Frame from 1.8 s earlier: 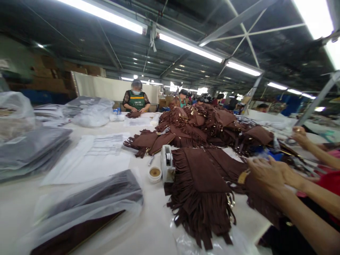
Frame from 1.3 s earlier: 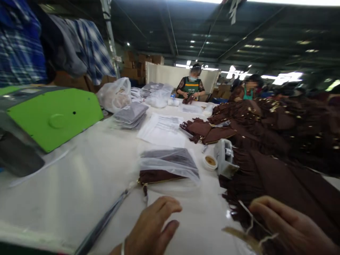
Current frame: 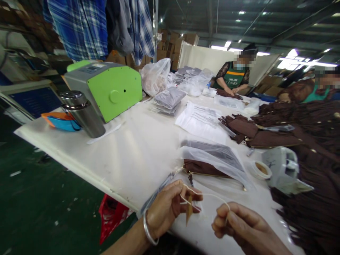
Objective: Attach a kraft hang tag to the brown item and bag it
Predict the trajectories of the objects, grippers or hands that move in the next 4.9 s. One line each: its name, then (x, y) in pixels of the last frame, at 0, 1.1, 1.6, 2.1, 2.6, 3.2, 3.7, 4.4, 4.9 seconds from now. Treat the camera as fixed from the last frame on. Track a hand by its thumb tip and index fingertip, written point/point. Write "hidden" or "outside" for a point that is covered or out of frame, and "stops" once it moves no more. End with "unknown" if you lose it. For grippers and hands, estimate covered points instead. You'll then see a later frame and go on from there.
kraft hang tag with white string: (189, 211) hidden (198, 228) (197, 212) hidden hidden hidden hidden hidden
left hand: (184, 184)/(184, 199) (210, 217)/(203, 229) (194, 191)/(184, 204) (187, 179)/(181, 184) (181, 160)/(182, 164) (180, 164)/(184, 168) (182, 164)/(186, 165) (181, 168)/(183, 169) (181, 168)/(182, 168)
right hand: (229, 211)/(219, 216) (226, 207)/(220, 203) (197, 202)/(191, 196) (192, 190)/(193, 191) (198, 171)/(198, 173) (191, 169)/(193, 174) (190, 167)/(191, 173) (190, 167)/(190, 174) (188, 168)/(188, 174)

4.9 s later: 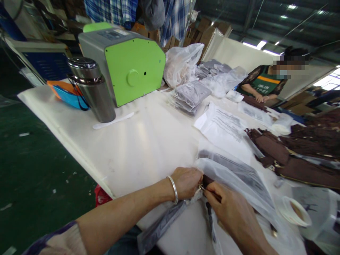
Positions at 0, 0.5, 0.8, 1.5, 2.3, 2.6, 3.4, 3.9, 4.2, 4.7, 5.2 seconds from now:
kraft hang tag with white string: hidden hidden hidden hidden hidden (226, 233) (227, 226) (228, 222) (229, 224) (227, 221) (219, 186)
left hand: (198, 185)/(199, 186) (199, 185)/(199, 186) (198, 185)/(198, 185) (195, 185)/(202, 186) (197, 189)/(199, 190) (202, 195)/(201, 192) (211, 194)/(205, 185) (204, 187)/(204, 186) (202, 191)/(203, 189) (210, 188)/(204, 184) (212, 181)/(204, 178)
right hand: (210, 190)/(207, 197) (209, 190)/(206, 196) (208, 191)/(207, 197) (207, 197)/(201, 187) (210, 203)/(204, 196) (214, 195)/(209, 190) (207, 187)/(204, 190) (210, 191)/(206, 192) (211, 193)/(208, 189) (217, 202)/(216, 199) (217, 187)/(210, 186)

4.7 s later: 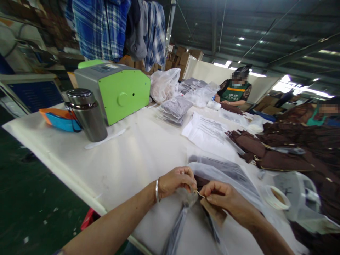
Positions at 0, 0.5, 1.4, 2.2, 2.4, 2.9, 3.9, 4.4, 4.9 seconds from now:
kraft hang tag with white string: (215, 211) (206, 182) (201, 178) (221, 198) (225, 223) (203, 227) (242, 205) (246, 207) (248, 210)
brown zippered purse with wrapped strap: (220, 179) (221, 180) (222, 182) (222, 182) (222, 182) (221, 186) (220, 186) (253, 196) (253, 196)
left hand: (197, 184)/(193, 183) (199, 178)/(193, 178) (199, 180)/(199, 174) (218, 196)/(218, 188) (221, 193)/(222, 189) (187, 209)/(192, 190) (182, 195)/(186, 178) (228, 208)/(232, 198) (250, 212)/(236, 212)
right hand: (206, 197)/(206, 196) (204, 184)/(200, 185) (203, 185)/(200, 188) (213, 191)/(209, 187) (227, 200)/(221, 198) (211, 240)/(207, 212) (258, 205)/(245, 209) (263, 207)/(246, 208) (272, 212)/(249, 215)

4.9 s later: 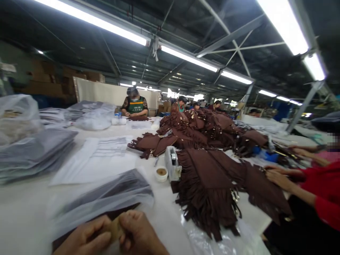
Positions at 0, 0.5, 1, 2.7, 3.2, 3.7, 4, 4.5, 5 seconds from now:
kraft hang tag with white string: (115, 229) (117, 228) (116, 223) outside hidden hidden hidden hidden hidden
brown zippered purse with wrapped strap: (98, 215) (98, 215) (100, 225) (109, 213) (109, 213) (109, 213) (109, 213) (102, 223) (102, 223)
translucent plastic packaging bag: (104, 200) (104, 200) (104, 200) (104, 205) (70, 213) (54, 230) (55, 232) (60, 230) (76, 220)
left hand: (114, 230)/(110, 243) outside outside (59, 220)/(61, 223) (51, 222)/(56, 229) (39, 231)/(45, 235) (52, 250)/outside (53, 243)/(54, 253) (56, 237)/(54, 249)
right hand: (125, 213)/(123, 230) (124, 219)/(129, 211) (123, 226)/(126, 218) (77, 247)/(84, 233) unknown

